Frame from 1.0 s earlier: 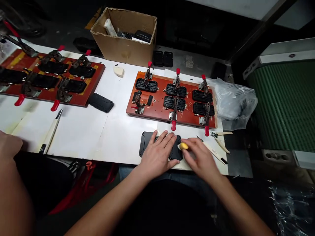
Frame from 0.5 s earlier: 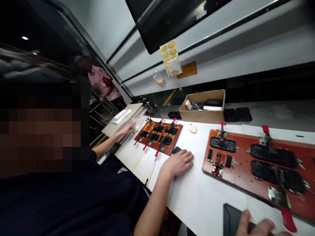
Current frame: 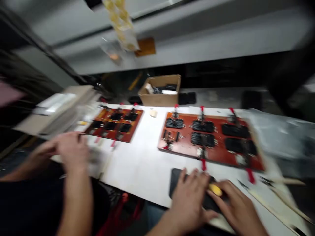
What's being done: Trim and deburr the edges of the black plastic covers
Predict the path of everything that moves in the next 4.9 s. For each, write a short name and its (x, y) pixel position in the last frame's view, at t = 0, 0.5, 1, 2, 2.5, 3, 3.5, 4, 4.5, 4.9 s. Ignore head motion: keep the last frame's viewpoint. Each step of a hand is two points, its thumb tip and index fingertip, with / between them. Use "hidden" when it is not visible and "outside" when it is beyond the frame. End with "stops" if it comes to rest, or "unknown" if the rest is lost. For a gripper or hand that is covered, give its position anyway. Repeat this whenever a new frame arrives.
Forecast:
yellow-handled deburring tool: (215, 189) (220, 191) (222, 192) (231, 203) (221, 186) (267, 223) (211, 200) (213, 214) (203, 183) (206, 181)
black plastic cover: (211, 195) (214, 192) (215, 194) (214, 192) (214, 191) (222, 195) (246, 200) stops
black plastic cover: hidden hidden hidden hidden hidden (196, 184) (198, 192) (199, 191) (197, 189) (199, 191)
left hand: (210, 210)/(205, 173) (222, 216)/(212, 175) (224, 218)/(213, 178) (223, 214)/(214, 178) (222, 213)/(215, 177) (234, 217)/(229, 183) (202, 213)/(199, 176) (203, 209)/(199, 176) (203, 208)/(198, 174) (206, 210)/(198, 175)
right hand: (216, 187)/(215, 186) (215, 185)/(221, 187) (226, 202)/(221, 198) (229, 201)/(225, 197) (223, 195)/(221, 192) (259, 226)/(268, 217) (214, 205)/(211, 198) (214, 208)/(204, 206) (206, 193)/(204, 190) (202, 185)/(206, 183)

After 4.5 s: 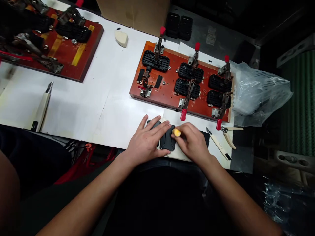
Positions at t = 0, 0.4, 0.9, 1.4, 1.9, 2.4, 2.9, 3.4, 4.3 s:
yellow-handled deburring tool: (176, 132) (179, 131) (179, 129) (183, 150) (221, 154) (163, 153) (160, 130) (161, 135) (166, 146)
black plastic cover: (168, 138) (170, 139) (170, 138) (172, 140) (190, 147) (188, 141) stops
black plastic cover: (152, 133) (152, 133) (152, 133) (152, 133) (152, 133) (155, 138) (154, 137) (156, 140) (157, 139)
left hand: (171, 151)/(172, 126) (173, 152)/(173, 127) (173, 151)/(173, 127) (173, 152)/(172, 127) (186, 165)/(191, 142) (158, 152)/(160, 126) (161, 150)/(156, 124) stops
right hand: (177, 140)/(176, 139) (174, 135)/(179, 133) (176, 137)/(180, 136) (179, 146)/(181, 145) (210, 155)/(220, 149) (163, 148)/(157, 148) (161, 137)/(160, 135) (157, 133)/(159, 131) (166, 141)/(162, 141)

